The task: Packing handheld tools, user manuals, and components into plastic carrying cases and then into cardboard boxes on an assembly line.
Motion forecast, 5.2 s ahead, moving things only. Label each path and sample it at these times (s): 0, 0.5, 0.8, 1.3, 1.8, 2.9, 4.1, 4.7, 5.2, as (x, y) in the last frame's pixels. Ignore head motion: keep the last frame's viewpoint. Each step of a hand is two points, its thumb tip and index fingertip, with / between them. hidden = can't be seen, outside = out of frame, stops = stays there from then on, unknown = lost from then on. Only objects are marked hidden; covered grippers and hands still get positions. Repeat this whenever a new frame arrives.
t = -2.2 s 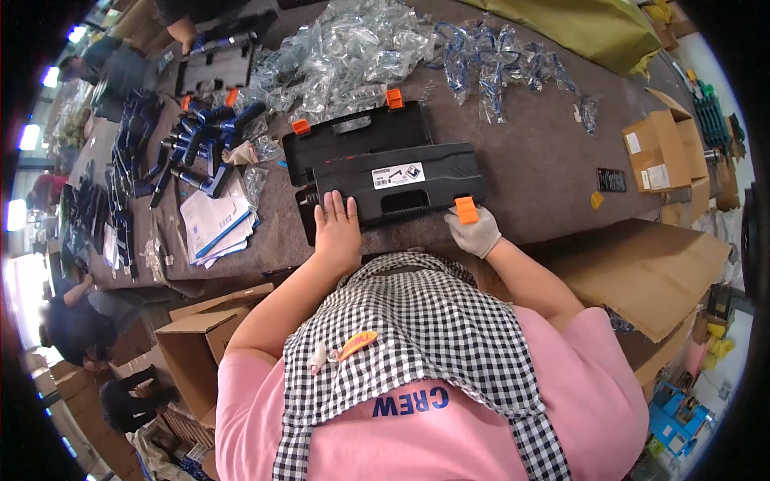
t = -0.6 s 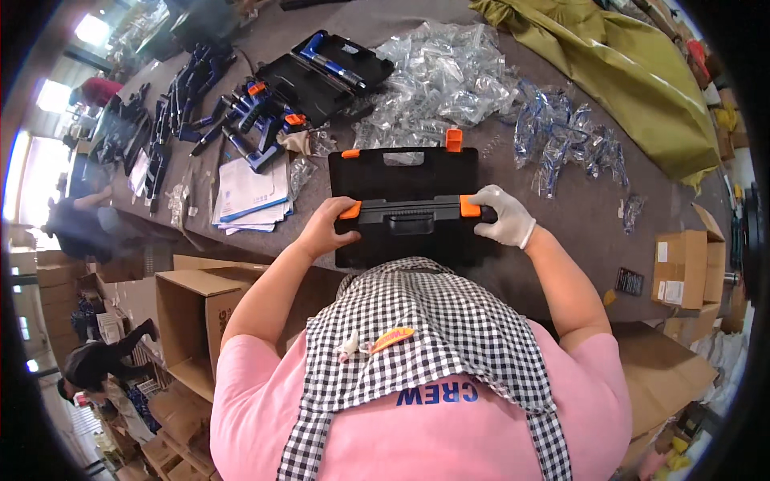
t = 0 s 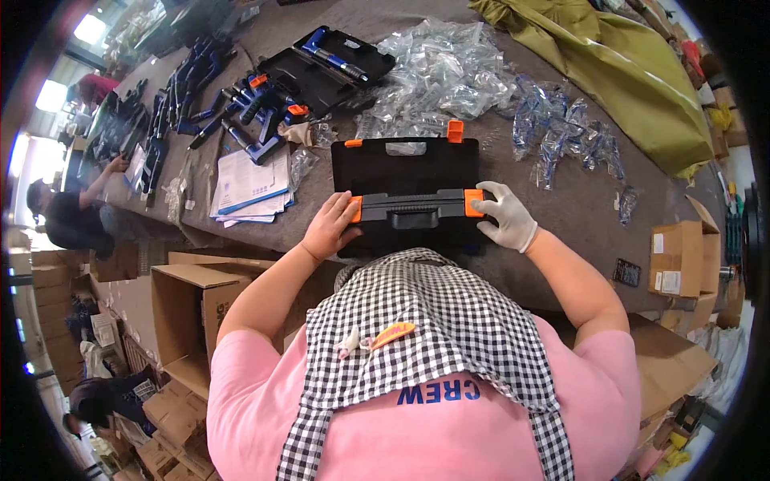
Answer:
black tool case with orange latches: (414, 212) (416, 227) (412, 232) (191, 274) (205, 325) hidden hidden hidden hidden
small clear bag of parts: hidden hidden hidden hidden hidden (275, 151) (372, 231) (350, 231) (350, 231)
bagged blue safety glasses: hidden hidden hidden hidden hidden hidden (523, 179) (426, 229) (422, 233)
left hand: (358, 232)/(358, 200) (403, 227)/(407, 213) (432, 244)/(426, 227) (219, 319)/(205, 321) (206, 318)/(211, 330) (289, 159)/(285, 163) (357, 226)/(350, 223) (402, 240)/(396, 217) (406, 240)/(409, 235)
right hand: (483, 225)/(475, 205) (484, 247)/(478, 228) (485, 249)/(479, 238) (415, 199)/(424, 151) (275, 249)/(254, 243) (436, 225)/(440, 205) (539, 182)/(547, 166) (445, 232)/(459, 219) (441, 239)/(436, 226)

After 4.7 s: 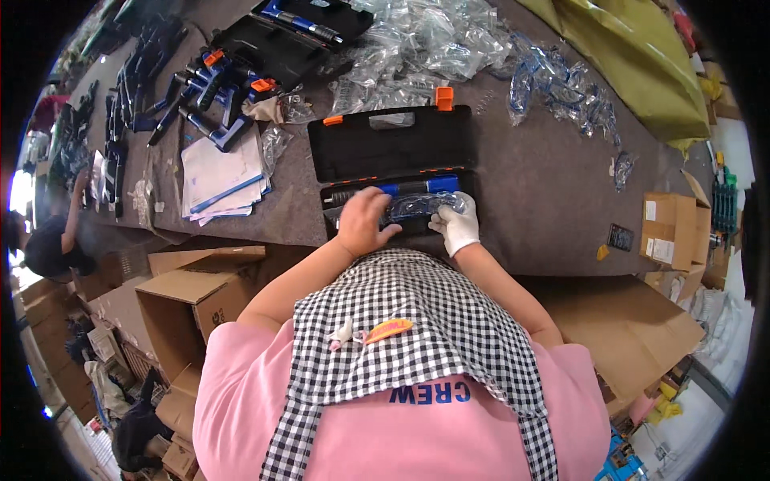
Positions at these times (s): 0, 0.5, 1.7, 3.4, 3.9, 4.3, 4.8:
black tool case with orange latches: (395, 176) (395, 176) (395, 176) (395, 176) (397, 194) (405, 207) (403, 209)
bagged blue safety glasses: (421, 207) (416, 209) (404, 209) hidden hidden hidden hidden
white and blue user manual: (224, 173) (224, 173) (225, 170) (394, 172) (398, 184) hidden hidden
left hand: (397, 222)/(389, 198) (398, 217)/(401, 211) (267, 184)/(257, 160) (392, 193)/(396, 164) (328, 133)/(338, 141) (369, 262)/(373, 219) (353, 258)/(369, 207)
right hand: (441, 207)/(454, 190) (436, 213)/(429, 200) (429, 209)/(426, 191) (425, 203)/(433, 172) (418, 210)/(417, 199) (483, 265)/(479, 243) (458, 221)/(443, 197)

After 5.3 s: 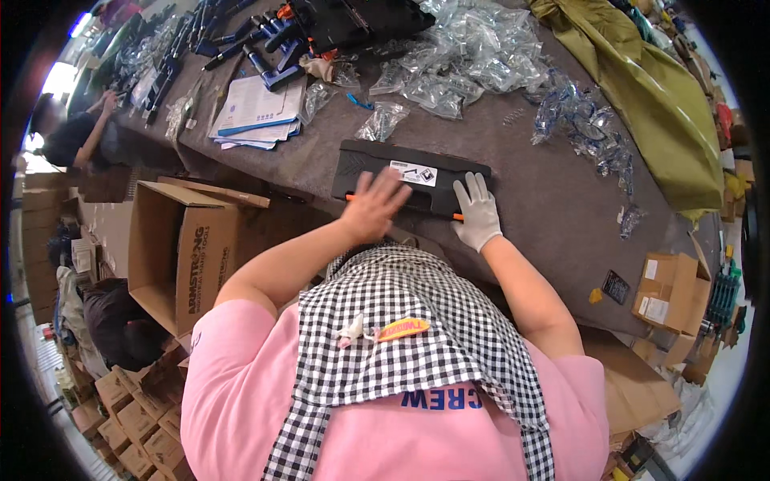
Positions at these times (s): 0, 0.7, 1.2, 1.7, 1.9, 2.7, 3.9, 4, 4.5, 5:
black tool case with orange latches: (414, 180) (132, 223) (173, 248) (168, 234) (168, 234) (168, 234) (168, 234) (168, 234) (168, 234) hidden
black tool case with orange latches: (361, 20) hidden hidden hidden hidden (434, 130) (416, 136) (416, 136) (421, 153) (422, 129)
blue and black nail gun: hidden hidden hidden hidden hidden hidden (370, 102) (418, 122) (425, 170) (419, 163)
left hand: (388, 221)/(405, 189) (185, 231)/(173, 242) (192, 248)/(187, 250) (146, 159)/(145, 160) (275, 63)/(279, 80) (354, 97)/(383, 82) (421, 180)/(422, 155) (409, 194)/(414, 177) (352, 160)/(348, 160) (352, 87)/(353, 79)
right hand: (461, 222)/(459, 185) (484, 156)/(493, 135) (343, 129)/(330, 112) (338, 167)/(339, 155) (339, 169)/(340, 155) (515, 180)/(536, 163) (406, 131)/(419, 113) (455, 165)/(462, 143) (470, 203)/(464, 184) (461, 187)/(468, 174)

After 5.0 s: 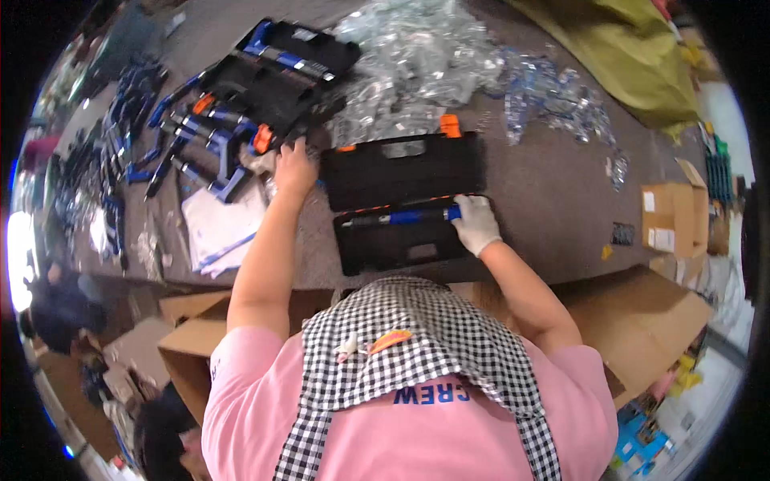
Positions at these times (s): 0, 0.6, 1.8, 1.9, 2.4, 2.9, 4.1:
small clear bag of parts: (308, 144) (369, 245) stops
bagged blue safety glasses: hidden hidden (515, 112) (515, 112) (513, 97) (514, 137) (418, 227)
left hand: (306, 156)/(302, 146) (353, 272)/(363, 262) (352, 257)/(339, 226) (354, 255)/(339, 223) (349, 251)/(335, 222) (381, 229)/(374, 212) (269, 231)/(254, 212)
right hand: (458, 217)/(459, 201) (464, 213)/(457, 191) (451, 210)/(440, 188) (444, 214)/(443, 185) (494, 109)/(510, 117) (523, 149)/(520, 152) (445, 224)/(440, 216)

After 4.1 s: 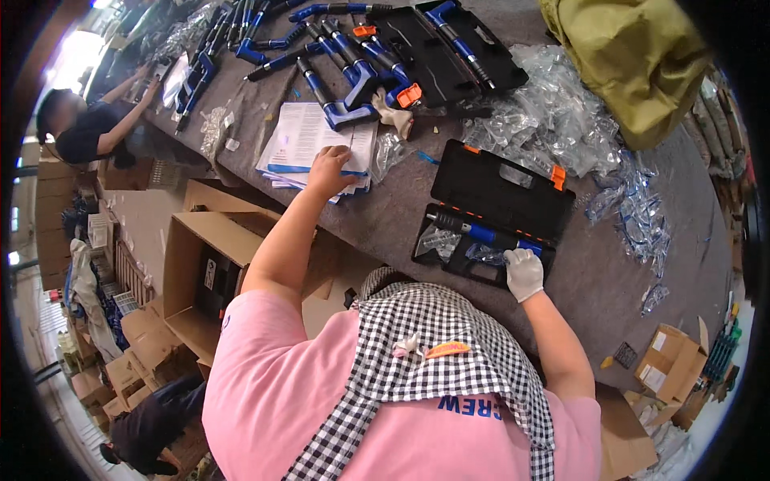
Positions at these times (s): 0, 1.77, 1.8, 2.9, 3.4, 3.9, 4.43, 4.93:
black tool case with orange latches: (496, 216) (496, 216) (496, 216) (508, 259) (495, 260) (491, 259) (488, 256) (359, 336)
white and blue user manual: (319, 142) (502, 223) (502, 224) (486, 254) hidden hidden hidden hidden
left hand: (353, 180)/(350, 155) (517, 272)/(518, 248) (517, 272)/(521, 242) (454, 222)/(456, 190) (432, 261)/(432, 241) (425, 275)/(450, 228) (438, 258)/(451, 223) (253, 334)/(227, 333)
right hand: (507, 266)/(507, 257) (533, 245)/(532, 239) (533, 245)/(534, 239) (495, 260)/(495, 248) (531, 320)/(535, 319) (521, 283)/(522, 255) (495, 289)/(497, 260) (411, 303)/(393, 287)

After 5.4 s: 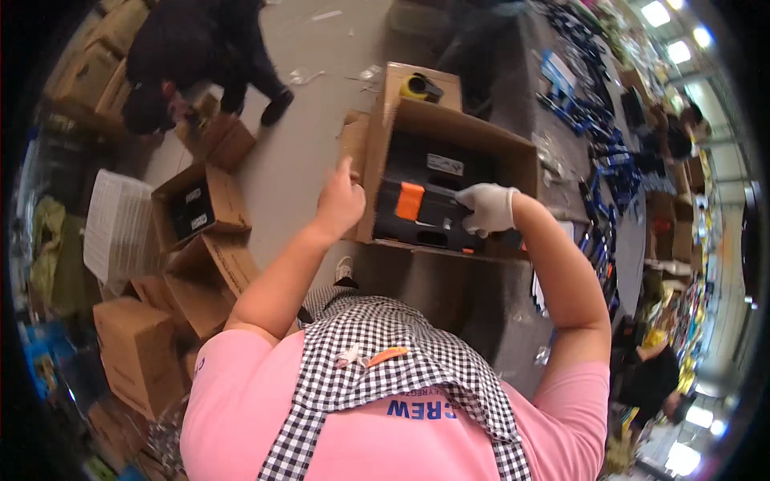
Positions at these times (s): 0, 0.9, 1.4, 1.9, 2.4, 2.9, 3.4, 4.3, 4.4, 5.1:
black tool case with orange latches: (443, 166) (446, 169) (345, 170) (281, 165) (289, 173) (288, 180) (288, 180) hidden hidden hidden
black tool case with orange latches: (433, 216) (438, 224) (284, 214) (249, 178) (266, 170) (259, 156) (259, 156) hidden hidden hidden
open cardboard box: (448, 183) (449, 200) (341, 184) (277, 165) (283, 169) (273, 167) (273, 167) hidden hidden hidden
open cardboard box: (214, 283) (214, 283) (214, 283) (214, 283) (214, 283) (212, 289) (199, 219) (475, 180) (464, 177) (462, 141)
left hand: (362, 183)/(354, 160) (377, 180)/(364, 183) (254, 218)/(248, 229) (246, 221)/(247, 234) (268, 212)/(269, 222) (237, 289)/(234, 295) (223, 263)/(216, 270) (473, 231)/(470, 222) (467, 227)/(464, 217) (591, 328)/(569, 323)
right hand: (474, 229)/(468, 219) (526, 218)/(529, 216) (448, 149)/(439, 145) (313, 111)/(316, 110) (303, 131)/(304, 128) (352, 190)/(347, 185) (351, 266)/(353, 261) (461, 359)/(461, 352) (466, 358)/(466, 351) (490, 373)/(489, 369)

